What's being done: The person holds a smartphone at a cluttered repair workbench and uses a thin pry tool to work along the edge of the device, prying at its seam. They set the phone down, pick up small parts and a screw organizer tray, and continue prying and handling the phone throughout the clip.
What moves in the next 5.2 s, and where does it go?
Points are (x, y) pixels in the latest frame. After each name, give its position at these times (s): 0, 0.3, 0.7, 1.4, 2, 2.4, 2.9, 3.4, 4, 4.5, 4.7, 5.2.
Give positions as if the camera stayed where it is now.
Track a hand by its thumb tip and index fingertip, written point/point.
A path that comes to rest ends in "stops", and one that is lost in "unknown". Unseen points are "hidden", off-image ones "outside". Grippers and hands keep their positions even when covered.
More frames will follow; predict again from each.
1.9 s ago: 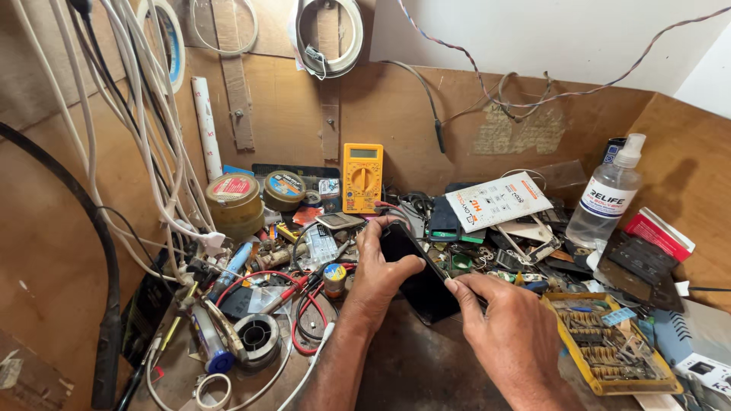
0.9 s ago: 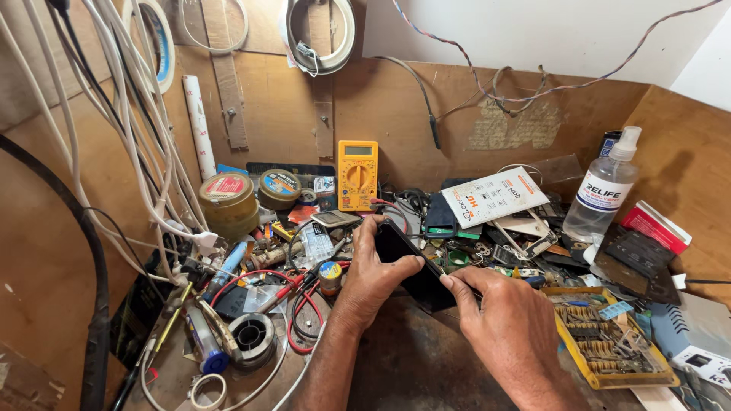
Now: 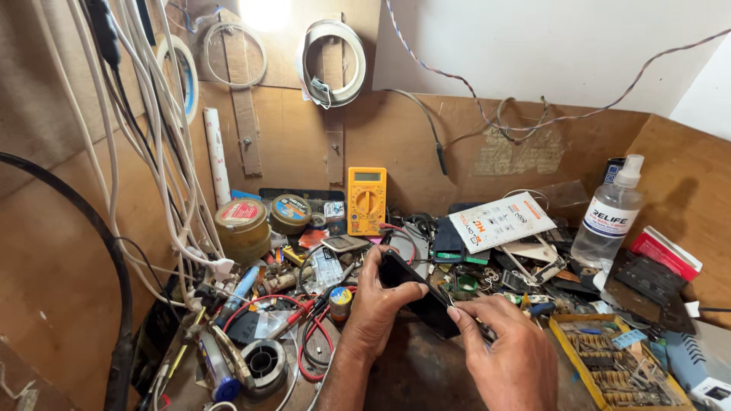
thin metal pry tool: (452, 304) (455, 298) (454, 298) (463, 302) (451, 286) (445, 284) (440, 286) (443, 276) (446, 282) (446, 289) (448, 287) (429, 264)
left hand: (422, 288)/(404, 256) (418, 286)/(401, 255) (423, 285)/(403, 258) (428, 286)/(407, 259) (424, 283)/(402, 255) (423, 283)/(399, 253) (427, 282)/(401, 256) (430, 281)/(398, 252) (433, 278)/(402, 254) (435, 279)/(405, 256) (428, 275)/(398, 249) (436, 280)/(406, 258)
right hand: (454, 311)/(461, 304) (459, 307)/(459, 302) (457, 304)/(464, 299) (475, 319)/(486, 324) (460, 296)/(462, 296) (452, 292)/(452, 291) (444, 294)/(452, 291) (449, 283)/(451, 287) (451, 289)/(459, 293) (452, 301)/(462, 298) (456, 295)/(462, 294) (436, 272)/(434, 271)

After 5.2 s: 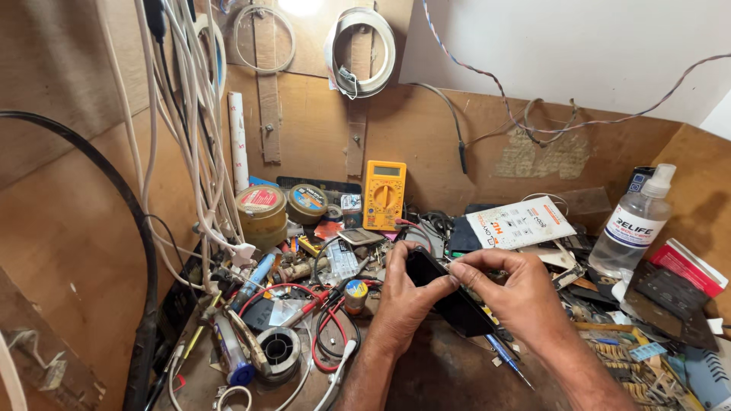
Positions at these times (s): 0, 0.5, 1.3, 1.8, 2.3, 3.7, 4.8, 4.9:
thin metal pry tool: (449, 263) (445, 263) (443, 263) (444, 259) (441, 263) (436, 256) (441, 262) (441, 260)
right hand: (457, 271)/(454, 270) (455, 271)/(453, 270) (448, 268)/(457, 267) (451, 262)/(459, 263) (448, 270)/(457, 265) (443, 263)/(447, 257) (446, 273)/(451, 260) (451, 265)/(455, 257)

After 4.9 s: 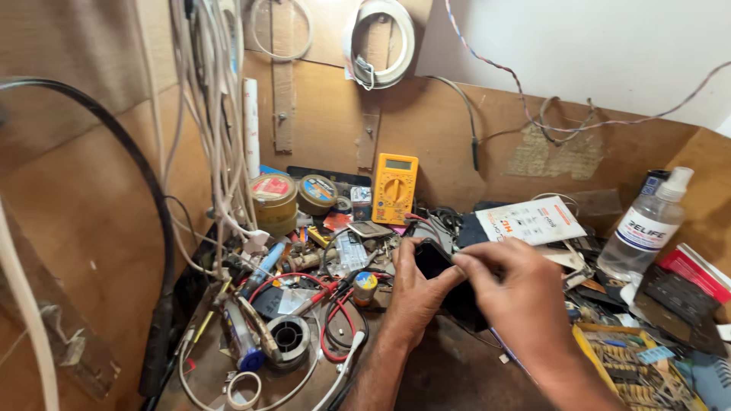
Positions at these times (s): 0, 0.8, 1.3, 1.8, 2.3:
black smartphone: (451, 285) (465, 288) (452, 284) (465, 288) (471, 289)
thin metal pry tool: (454, 255) (453, 243) (447, 245) (451, 238) (454, 236)
left hand: (464, 269)/(431, 245) (474, 273)/(435, 241) (464, 270)/(437, 242) (475, 275)/(436, 241) (481, 279)/(443, 240)
right hand: (464, 260)/(468, 253) (462, 252)/(461, 245) (454, 252)/(457, 242) (459, 240)/(463, 232) (459, 238)/(469, 232)

